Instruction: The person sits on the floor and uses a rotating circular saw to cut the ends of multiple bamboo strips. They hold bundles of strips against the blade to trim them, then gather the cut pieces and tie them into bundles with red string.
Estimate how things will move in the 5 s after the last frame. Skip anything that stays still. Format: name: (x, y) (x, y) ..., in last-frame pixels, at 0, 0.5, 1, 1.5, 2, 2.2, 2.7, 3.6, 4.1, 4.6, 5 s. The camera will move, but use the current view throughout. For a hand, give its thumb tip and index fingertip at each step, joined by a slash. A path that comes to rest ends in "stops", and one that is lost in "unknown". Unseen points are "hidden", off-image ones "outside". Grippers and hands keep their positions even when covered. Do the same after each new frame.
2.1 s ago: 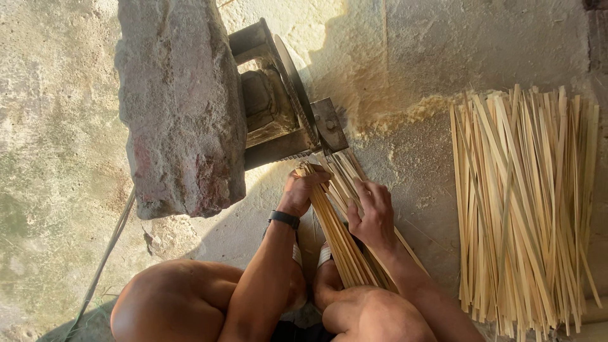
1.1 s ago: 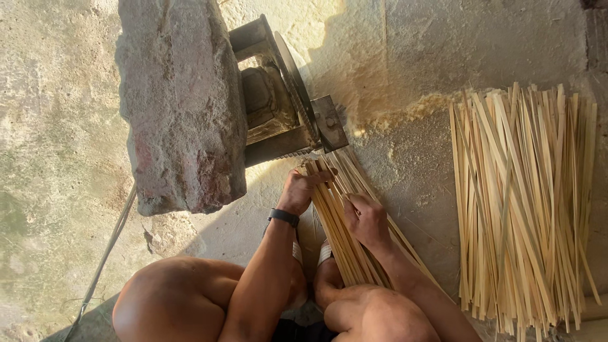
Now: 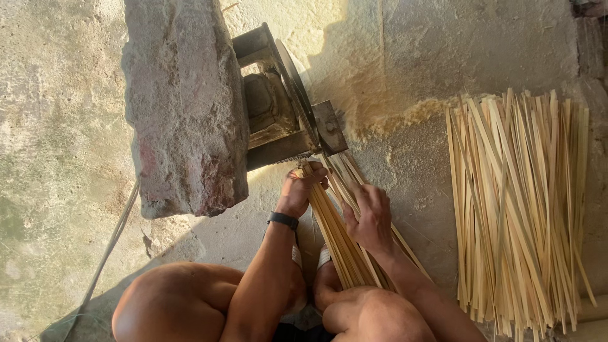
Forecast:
left hand: (323, 171)/(323, 167) (324, 178)/(326, 173) (325, 176)/(326, 165) (330, 178)/(329, 173) (325, 178)/(327, 173) (326, 174)/(325, 170) (325, 181)/(326, 164) (325, 186)/(327, 174) (327, 182)/(329, 175) stops
right hand: (344, 198)/(351, 186) (338, 177)/(339, 172) (346, 189)/(345, 186) (348, 202)/(352, 192) (336, 176)/(336, 174) (348, 198)/(352, 189) (338, 176)/(337, 174) (341, 183)/(341, 175) (344, 212)/(348, 200) (349, 205)/(346, 203) (341, 181)/(342, 176)

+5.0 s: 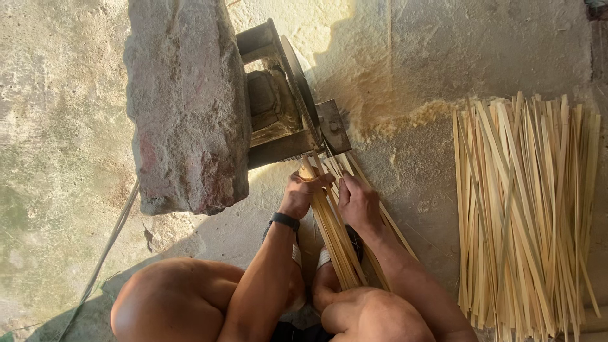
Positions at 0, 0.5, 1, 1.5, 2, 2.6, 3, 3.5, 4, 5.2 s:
single bamboo strip: hidden (359, 224) (360, 210) hidden hidden hidden hidden hidden hidden hidden
left hand: (327, 178)/(329, 178) (331, 177)/(337, 172) (329, 182)/(329, 176) (323, 175)/(328, 173) (328, 170)/(331, 170) (333, 184)/(333, 182) (329, 193)/(333, 186) (331, 181)/(330, 178) (325, 177)/(326, 172) (329, 173)/(327, 170)
right hand: (343, 182)/(343, 176) (351, 207)/(354, 195) (343, 181)/(344, 171) (339, 176)/(340, 167) (347, 196)/(348, 189) (357, 208)/(361, 192) (345, 186)/(345, 180) (350, 210)/(357, 196) (339, 180)/(339, 176) (349, 203)/(353, 193)

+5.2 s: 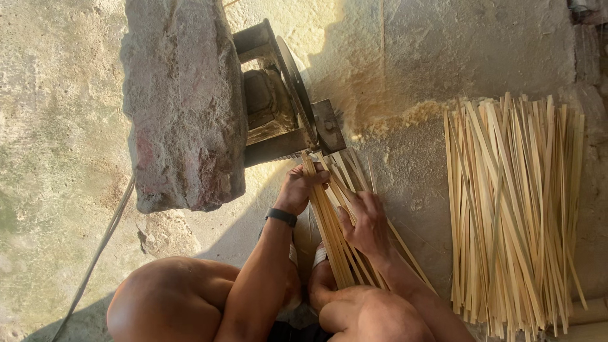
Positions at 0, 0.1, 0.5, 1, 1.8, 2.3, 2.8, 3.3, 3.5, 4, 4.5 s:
single bamboo strip: hidden (358, 220) (353, 207) hidden hidden hidden hidden hidden hidden hidden hidden
right hand: (345, 201)/(349, 192) (345, 199)/(346, 193) (337, 176)/(336, 175) (341, 186)/(342, 179) (342, 194)/(343, 187) (339, 181)/(341, 171) (335, 176)/(335, 171) (342, 196)/(343, 188) (337, 179)/(338, 171) (342, 201)/(345, 191) (341, 184)/(343, 179)

